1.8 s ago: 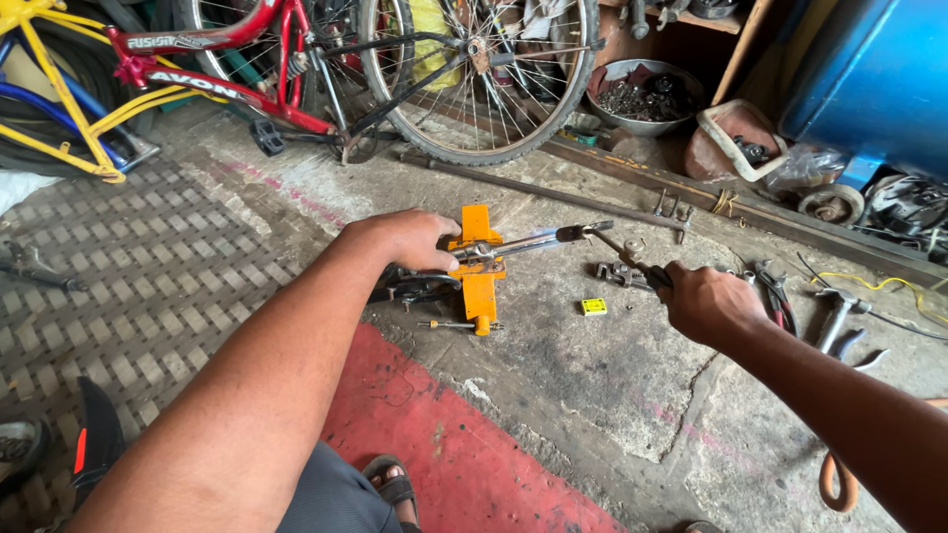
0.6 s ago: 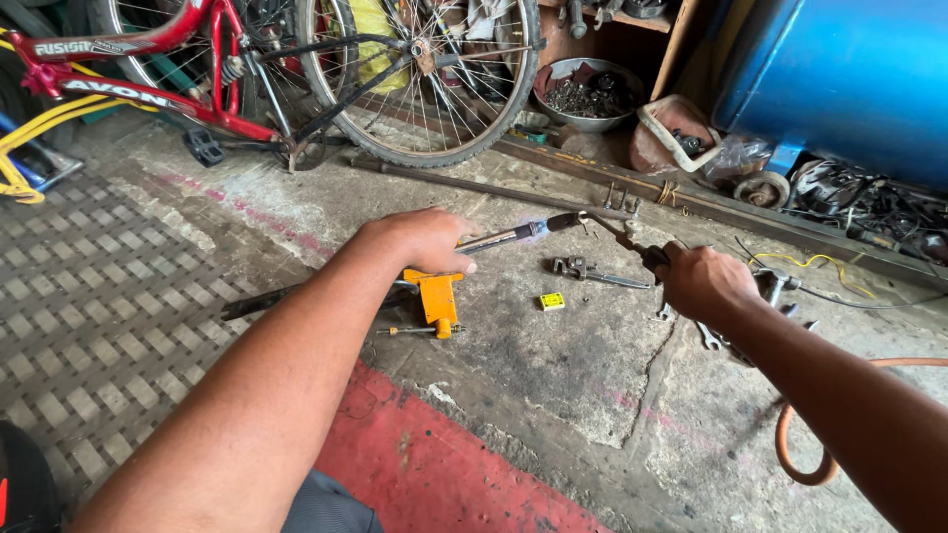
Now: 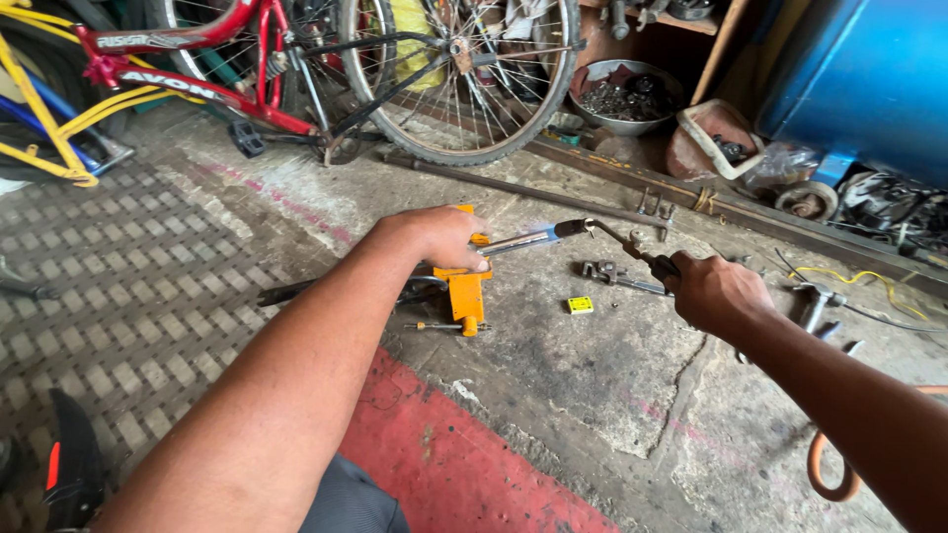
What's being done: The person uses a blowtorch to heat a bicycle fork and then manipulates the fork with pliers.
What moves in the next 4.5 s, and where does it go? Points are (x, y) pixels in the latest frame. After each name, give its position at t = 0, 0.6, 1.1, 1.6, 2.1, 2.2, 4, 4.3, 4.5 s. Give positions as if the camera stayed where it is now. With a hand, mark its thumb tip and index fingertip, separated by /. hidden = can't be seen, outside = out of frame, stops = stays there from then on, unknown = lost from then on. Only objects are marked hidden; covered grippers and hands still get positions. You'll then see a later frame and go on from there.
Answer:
gas blowtorch with black handle and orange hose: (635, 250) (629, 255) (656, 246) (658, 244) (655, 247) (656, 248) (647, 238) (667, 230) (661, 227)
left hand: (482, 272)/(483, 237) (477, 272)/(481, 231) (472, 267)/(479, 228) (471, 266)/(478, 230) (485, 272)/(490, 235) (493, 278)/(498, 242) (580, 298)/(584, 280) (626, 239)/(611, 206) (592, 43)/outside
right hand: (675, 274)/(686, 283) (666, 282)/(677, 286) (694, 271)/(707, 286) (689, 274)/(702, 271) (691, 276)/(701, 279) (692, 277)/(702, 281) (686, 271)/(696, 274) (705, 264)/(709, 269) (703, 263)/(713, 263)

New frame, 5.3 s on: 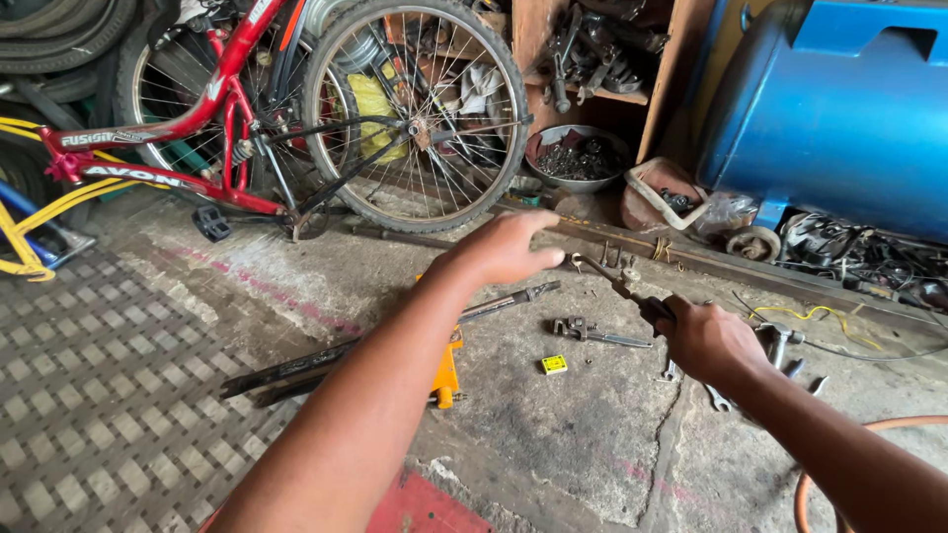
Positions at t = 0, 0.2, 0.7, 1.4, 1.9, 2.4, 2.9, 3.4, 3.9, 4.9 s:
gas blowtorch with black handle and orange hose: (624, 289) (618, 295) (615, 306) (601, 312) (589, 320) (591, 321) (615, 314) (616, 319) (587, 348) (591, 381)
left hand: (558, 256)/(553, 214) (512, 289)/(510, 252) (483, 319)/(483, 291) (464, 318)/(461, 291) (464, 317)/(461, 291) (442, 258)/(432, 273) (379, 132)/(361, 169) (489, 330)/(476, 326) (623, 378)/(637, 408) (620, 396)/(620, 399)
right hand: (664, 318)/(670, 323) (662, 322)/(673, 335) (657, 336)/(670, 341) (642, 339)/(653, 344) (629, 348)/(638, 352) (631, 350)/(640, 353) (654, 346)/(663, 345) (659, 352)/(667, 353) (626, 390)/(627, 389) (486, 344)/(480, 323)

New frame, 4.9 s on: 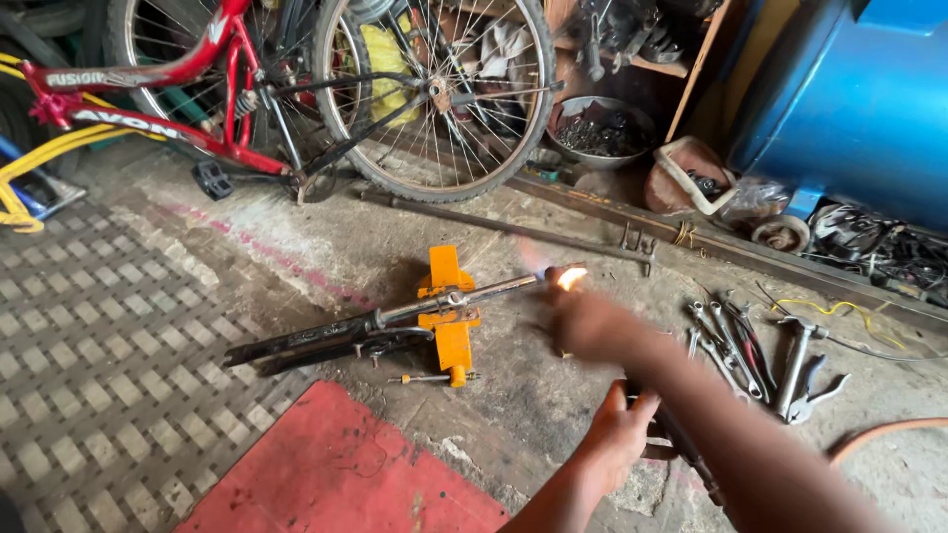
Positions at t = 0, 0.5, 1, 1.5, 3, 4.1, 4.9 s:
gas blowtorch with black handle and orange hose: (619, 370) (620, 348) (627, 360) (621, 343) (644, 363) (630, 323) (631, 334)
left hand: (651, 388)/(649, 389) (658, 397)/(636, 378) (658, 387)/(652, 387) (664, 390)/(655, 391) (675, 374)/(666, 377) (644, 368)/(656, 370) (548, 374)/(532, 342)
right hand: (521, 330)/(514, 306) (535, 347)/(542, 323) (606, 266)/(609, 240) (683, 118)/(676, 98) (651, 259)/(657, 263) (632, 340)/(640, 348) (636, 352)/(644, 365)

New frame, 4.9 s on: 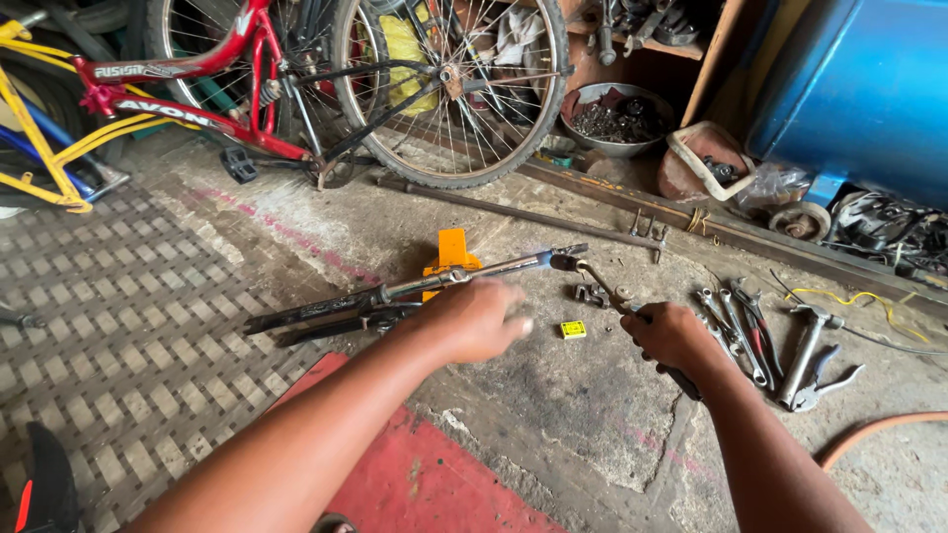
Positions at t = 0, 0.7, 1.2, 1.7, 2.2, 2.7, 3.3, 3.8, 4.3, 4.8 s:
gas blowtorch with black handle and orange hose: (621, 302) (607, 304) (601, 308) (606, 304) (615, 300) (620, 299) (606, 306) (599, 309) (591, 306) (599, 306)
left hand: (526, 325)/(516, 298) (506, 344)/(502, 297) (511, 338)/(504, 289) (510, 340)/(504, 292) (512, 341)/(507, 294) (514, 342)/(508, 293) (512, 339)/(508, 294) (501, 324)/(502, 295) stops
right hand: (623, 318)/(634, 332) (610, 318)/(620, 329) (605, 326)/(614, 339) (609, 320)/(619, 330) (619, 318)/(628, 327) (623, 316)/(632, 327) (609, 320)/(618, 329) (599, 324)/(609, 334) (593, 328)/(603, 337) (602, 324)/(613, 336)

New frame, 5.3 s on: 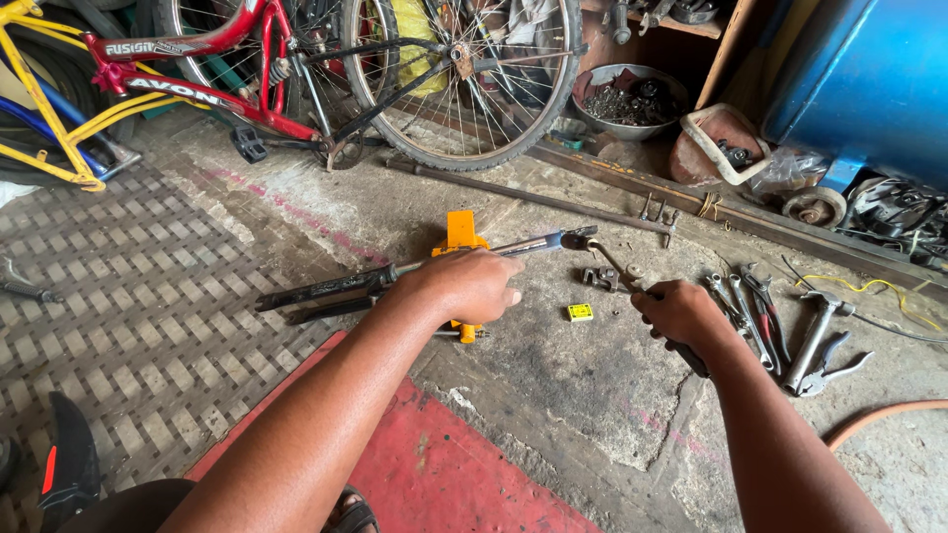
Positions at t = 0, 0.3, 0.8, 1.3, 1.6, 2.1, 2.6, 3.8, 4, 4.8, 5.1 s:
left hand: (516, 299)/(515, 270) (517, 300)/(515, 273) (518, 299)/(518, 270) (520, 298)/(521, 268) (522, 299)/(524, 269) (542, 297)/(542, 269) (543, 294)/(545, 264) (564, 334)/(554, 310) (539, 303)/(535, 268) (521, 283)/(519, 254) (520, 291)/(515, 264)

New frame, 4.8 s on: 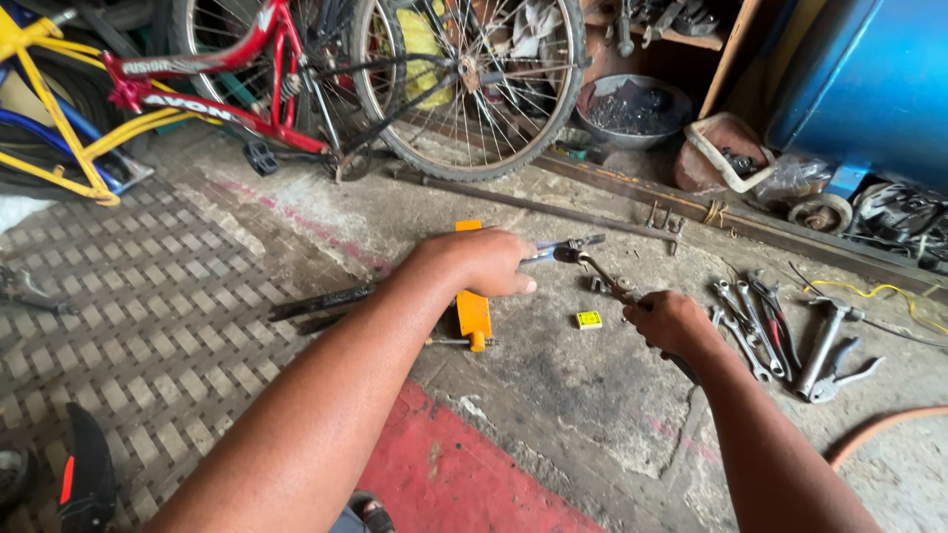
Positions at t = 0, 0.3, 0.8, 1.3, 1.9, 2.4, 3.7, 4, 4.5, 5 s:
gas blowtorch with black handle and orange hose: (621, 292) (619, 294) (617, 295) (624, 293) (645, 290) (634, 290) (642, 287) (657, 286) (633, 289) (646, 290)
left hand: (528, 289)/(526, 260) (527, 296)/(522, 270) (529, 293)/(527, 263) (518, 285)/(516, 262) (517, 289)/(517, 260) (529, 283)/(524, 260) (536, 187)/(528, 202) (500, 140)/(508, 162) (480, 154)/(485, 164) (515, 176)/(507, 178)
right hand: (626, 309)/(636, 319) (624, 311)/(633, 323) (621, 313)/(631, 324) (628, 309)/(637, 318) (651, 307)/(658, 319) (637, 308)/(645, 317) (648, 304)/(656, 316) (662, 303)/(667, 314) (637, 307)/(647, 318) (652, 309)/(659, 315)

